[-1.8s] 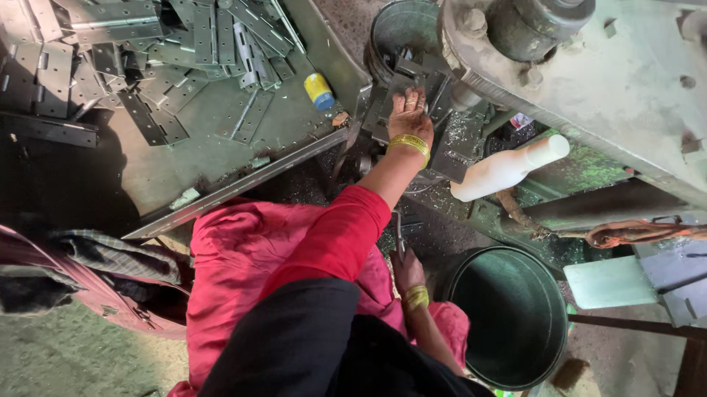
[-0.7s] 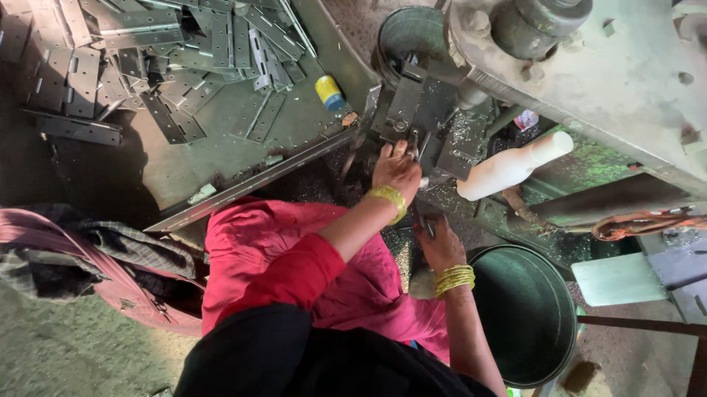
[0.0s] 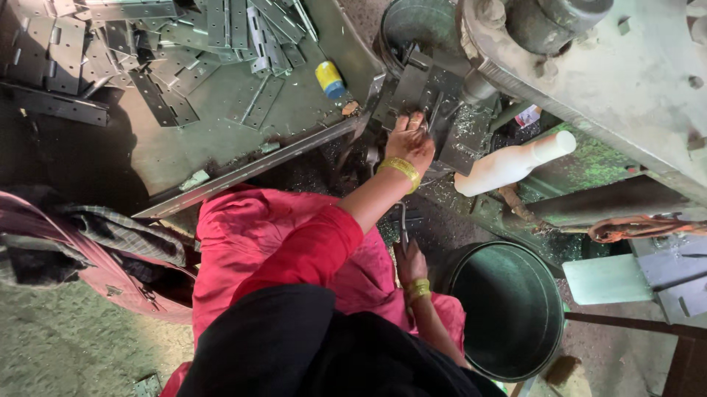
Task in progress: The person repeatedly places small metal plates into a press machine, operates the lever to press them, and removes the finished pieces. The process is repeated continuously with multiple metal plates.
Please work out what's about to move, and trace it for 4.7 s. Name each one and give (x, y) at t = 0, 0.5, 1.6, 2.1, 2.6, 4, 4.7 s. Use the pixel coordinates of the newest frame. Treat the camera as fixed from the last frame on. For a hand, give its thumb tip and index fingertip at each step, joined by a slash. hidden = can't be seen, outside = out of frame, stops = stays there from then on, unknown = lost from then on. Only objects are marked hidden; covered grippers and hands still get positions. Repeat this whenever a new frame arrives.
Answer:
bent metal press lever: (402, 218) (407, 224) (408, 219) (408, 220) (419, 217) (401, 229) (427, 221)
perforated steel hinge: (434, 112) (439, 107) (444, 98) (444, 98) (444, 98) hidden hidden
perforated steel hinge: (258, 103) (258, 103) (241, 107) (422, 129) (441, 130) (432, 101) (452, 122)
left hand: (420, 149)/(418, 144) (417, 139)/(426, 118) (248, 123)/(225, 111) (410, 146)/(422, 123) (424, 152)/(421, 138) (431, 131)/(428, 119) (462, 148)/(459, 141)
right hand: (401, 241)/(410, 246) (401, 247)/(411, 254) (403, 248)/(415, 254) (406, 245)/(417, 249) (407, 238)/(424, 236) (398, 249)/(409, 253) (429, 229)/(444, 216)

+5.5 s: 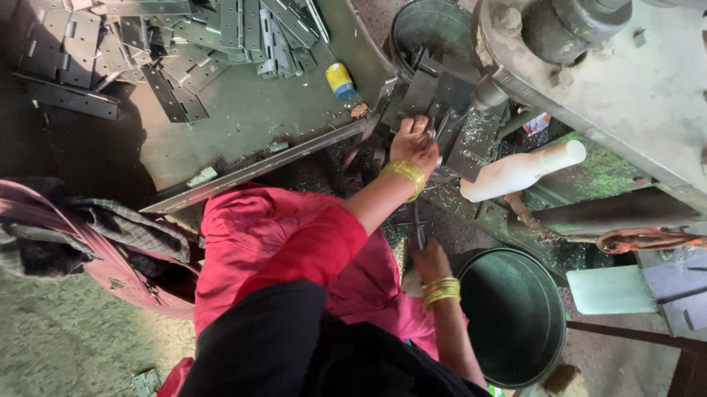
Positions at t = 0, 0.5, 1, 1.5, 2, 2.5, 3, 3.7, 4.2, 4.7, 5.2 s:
bent metal press lever: (418, 221) (418, 223) (411, 240) (406, 213) (412, 215) (433, 220) (412, 225) (423, 217) (410, 224) (419, 232) (427, 217)
perforated steel hinge: (439, 124) (452, 103) (453, 94) (452, 92) (452, 92) (452, 92) (452, 92) hidden hidden hidden hidden
dark perforated steel hinge: (175, 93) (175, 93) (175, 93) (136, 91) (415, 132) (449, 137) (439, 132) (447, 115) (452, 101) (460, 91) (462, 145)
left hand: (425, 148)/(426, 139) (436, 126)/(435, 102) (450, 112)/(446, 89) (160, 106)/(132, 112) (414, 151)/(420, 141) (438, 166)/(435, 153) (425, 158)/(424, 149) (431, 142)/(429, 130) (447, 134)/(446, 115) (452, 124)/(452, 106) (441, 158)/(459, 145)
right hand: (407, 243)/(416, 247) (407, 245)/(417, 249) (411, 246)/(418, 245) (401, 246)/(410, 249) (405, 241)/(418, 248) (421, 225)/(434, 219) (407, 239)/(419, 240) (409, 244)/(420, 253) (411, 239)/(420, 242) (402, 248)/(413, 251) (442, 219)/(449, 212)

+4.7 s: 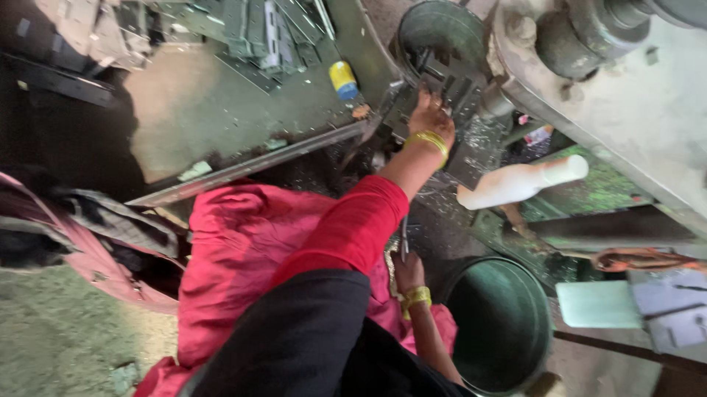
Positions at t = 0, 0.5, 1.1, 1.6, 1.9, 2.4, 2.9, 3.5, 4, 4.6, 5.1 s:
bent metal press lever: (404, 234) (413, 221) (416, 222) (412, 226) (393, 233) (409, 230) (410, 224) (397, 246) (425, 233) (420, 224) (422, 219)
dark perforated steel hinge: (453, 94) (453, 151) (447, 155) (429, 141) (433, 142) (437, 144) (441, 114) (437, 97) (453, 94) stops
perforated steel hinge: hidden hidden hidden hidden hidden hidden hidden hidden (193, 19) (248, 91) (426, 141)
left hand: (443, 127)/(443, 108) (431, 162)/(449, 150) (422, 184)/(429, 170) (414, 174)/(420, 153) (409, 177)/(408, 171) (416, 164)/(414, 162) (406, 153)/(414, 144) (411, 106)/(418, 96) (244, 24)/(216, 4) (228, 101)/(229, 102) (408, 164)/(413, 143)
right hand: (387, 250)/(397, 253) (428, 224)/(436, 217) (408, 228)/(426, 216) (409, 233)/(423, 224) (392, 250)/(401, 251) (398, 248)/(408, 249) (396, 251)/(404, 252) (395, 250)/(402, 254) (458, 228)/(466, 222) (444, 223)/(452, 216) (417, 228)/(434, 219)

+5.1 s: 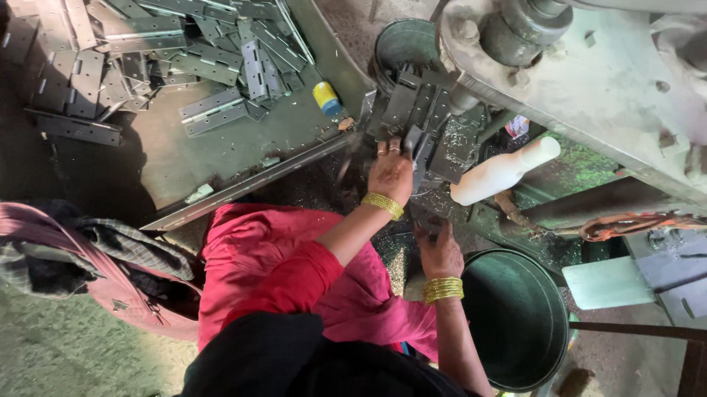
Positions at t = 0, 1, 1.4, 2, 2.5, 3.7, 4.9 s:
bent metal press lever: (422, 221) (407, 225) (410, 229) (409, 229) (422, 234) (420, 227) (428, 232)
perforated steel hinge: (416, 149) (429, 133) (430, 124) (430, 109) (417, 162) (427, 130) (447, 108)
left hand: (402, 171)/(406, 152) (412, 157)/(418, 140) (418, 155)/(419, 140) (421, 130)/(420, 113) (392, 191)/(404, 173) (416, 155)/(415, 148) (429, 129)/(425, 113)
right hand: (418, 229)/(434, 221) (401, 245)/(413, 251) (400, 249)/(410, 256) (407, 257)/(417, 260) (438, 224)/(451, 212) (409, 249)/(419, 254) (414, 245)/(425, 252)

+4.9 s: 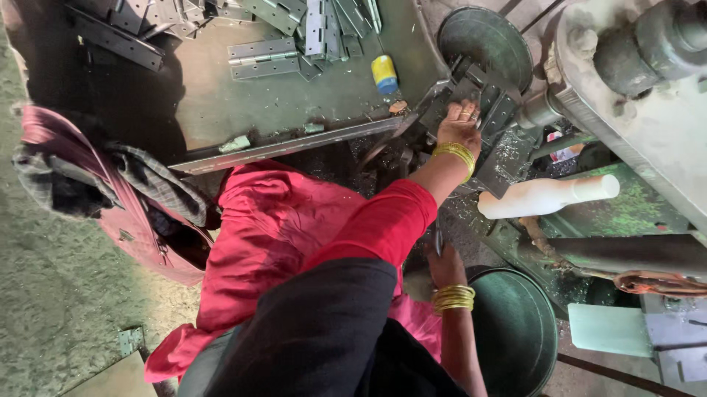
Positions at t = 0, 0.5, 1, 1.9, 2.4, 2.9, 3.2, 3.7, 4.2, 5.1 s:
bent metal press lever: (437, 234) (420, 231) (439, 222) (431, 227) (418, 226) (422, 228) (423, 233) (433, 221) (439, 229) (442, 224)
shiny perforated steel hinge: (263, 58) (263, 58) (257, 67) (470, 131) (469, 131) (478, 118) (479, 118) (474, 117) (458, 125) (473, 158)
left hand: (463, 127)/(462, 109) (378, 127)/(381, 115) (262, 91)/(238, 57) (439, 137)/(436, 116) (440, 164)/(441, 145) (453, 151)/(458, 130) (453, 147)/(460, 129) (457, 149)/(462, 117) (493, 161)/(491, 152) (443, 176)/(446, 155)
right hand: (421, 245)/(429, 253) (430, 250)/(449, 244) (480, 219)/(485, 215) (426, 231)/(442, 221) (406, 246)/(414, 252) (406, 249)/(414, 256) (407, 253)/(417, 257) (439, 232)/(466, 225) (448, 227)/(461, 216) (443, 228)/(454, 220)

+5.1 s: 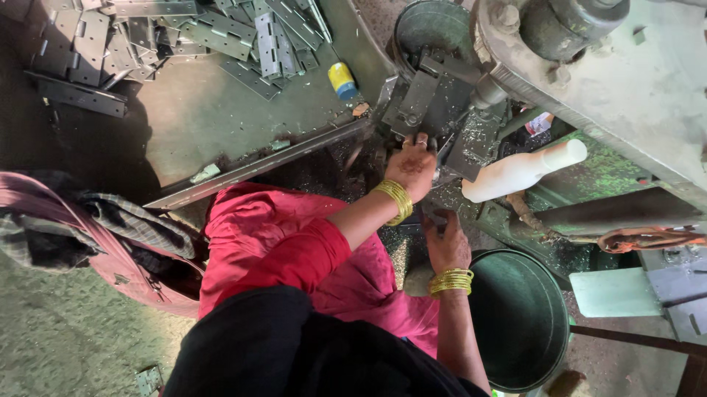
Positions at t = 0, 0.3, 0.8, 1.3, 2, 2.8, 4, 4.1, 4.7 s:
bent metal press lever: (425, 218) (426, 219) (415, 222) (404, 224) (414, 221) (412, 225) (439, 205) (444, 201) (436, 199)
shiny perforated steel hinge: (439, 149) (437, 124) (431, 135) (433, 129) (438, 111) stops
bright perforated steel hinge: (273, 45) (273, 45) (273, 45) (273, 45) (273, 45) (273, 45) (255, 113) (246, 112) (263, 108)
left hand: (419, 171)/(419, 151) (435, 149)/(435, 139) (417, 165)/(414, 161) (418, 161)/(415, 153) (421, 151)/(421, 135) (395, 145)/(396, 124) (252, 117)/(247, 109) (257, 127)/(238, 115) (284, 126)/(292, 106)
right hand: (426, 221)/(437, 212) (429, 224)/(434, 215) (409, 239)/(421, 238) (404, 244)/(414, 247) (401, 243)/(411, 249) (417, 248)/(434, 236) (469, 194)/(479, 195) (470, 191)/(483, 192) (458, 189)/(472, 190)

